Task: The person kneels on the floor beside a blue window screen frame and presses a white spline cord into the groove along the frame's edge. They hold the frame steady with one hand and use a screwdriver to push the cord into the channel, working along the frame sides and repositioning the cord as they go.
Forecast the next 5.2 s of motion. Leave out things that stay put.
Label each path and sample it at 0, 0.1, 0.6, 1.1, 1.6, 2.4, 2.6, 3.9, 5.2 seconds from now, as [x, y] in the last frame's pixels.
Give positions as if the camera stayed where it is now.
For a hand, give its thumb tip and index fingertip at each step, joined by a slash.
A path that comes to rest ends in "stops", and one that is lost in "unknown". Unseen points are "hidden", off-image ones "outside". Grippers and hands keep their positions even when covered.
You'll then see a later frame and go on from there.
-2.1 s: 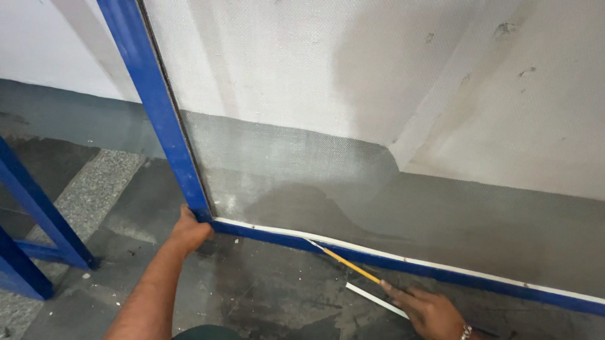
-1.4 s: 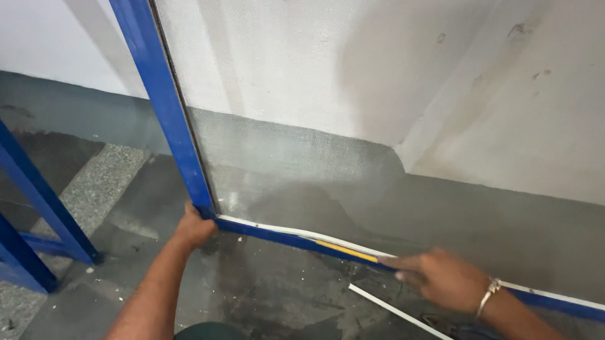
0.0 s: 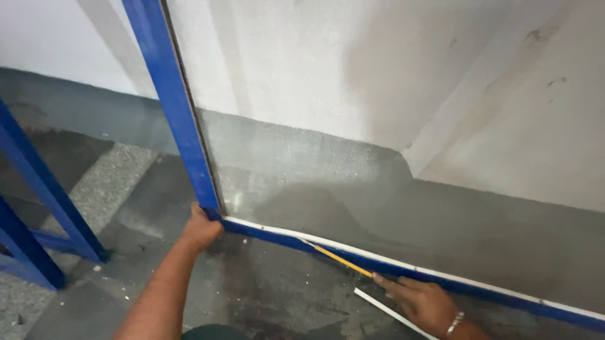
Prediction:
screwdriver with yellow shaft and green handle: [361, 271] [367, 263] [356, 267] [358, 259] [353, 263] [350, 261] [350, 259] [342, 257] [348, 263]
left hand: [222, 226]/[201, 200] [224, 223]/[203, 199] [221, 223]/[200, 201] [226, 218]/[203, 199] [223, 215]/[200, 193] [221, 219]/[202, 198] [222, 217]/[203, 197] [224, 216]/[202, 199] [235, 217]/[217, 198]
right hand: [395, 295]/[375, 272] [401, 287]/[377, 264] [394, 294]/[368, 268] [387, 279]/[371, 262] [388, 286]/[363, 265] [386, 287]/[358, 263] [383, 281]/[361, 259] [371, 280]/[351, 256] [370, 285]/[359, 263]

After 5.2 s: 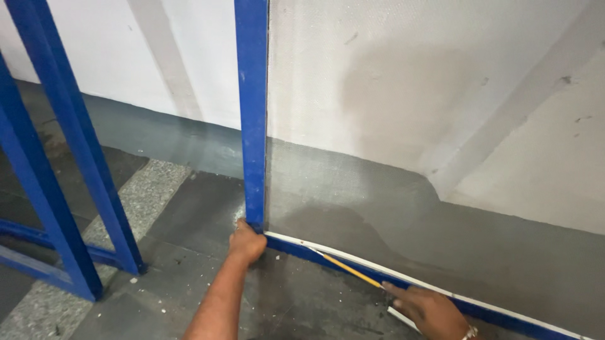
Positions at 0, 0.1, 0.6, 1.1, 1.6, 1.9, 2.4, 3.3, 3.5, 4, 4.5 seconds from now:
screwdriver with yellow shaft and green handle: [372, 281] [364, 271] [333, 242] [347, 269] [324, 246] [317, 238] [584, 316] outside outside outside [370, 318]
long white spline strip: [448, 294] [448, 294] [448, 294] [448, 294] [448, 294] [448, 294] [492, 307] [464, 298] [463, 294] [452, 286] [454, 287]
left hand: [260, 234]/[242, 215] [258, 235]/[243, 215] [255, 235]/[240, 214] [257, 235]/[245, 215] [255, 238]/[242, 213] [257, 241]/[240, 211] [296, 231]/[286, 237] [324, 243]/[324, 237] [329, 240]/[324, 232] [340, 241]/[324, 231] [363, 279]/[349, 281]
right hand: [395, 304]/[383, 282] [389, 288]/[374, 268] [352, 250]/[356, 246] [367, 286]/[356, 268] [344, 258]/[341, 251] [338, 244]/[346, 244] [538, 337]/[541, 334] [518, 328]/[501, 327] [516, 328]/[496, 328] outside [344, 337]/outside

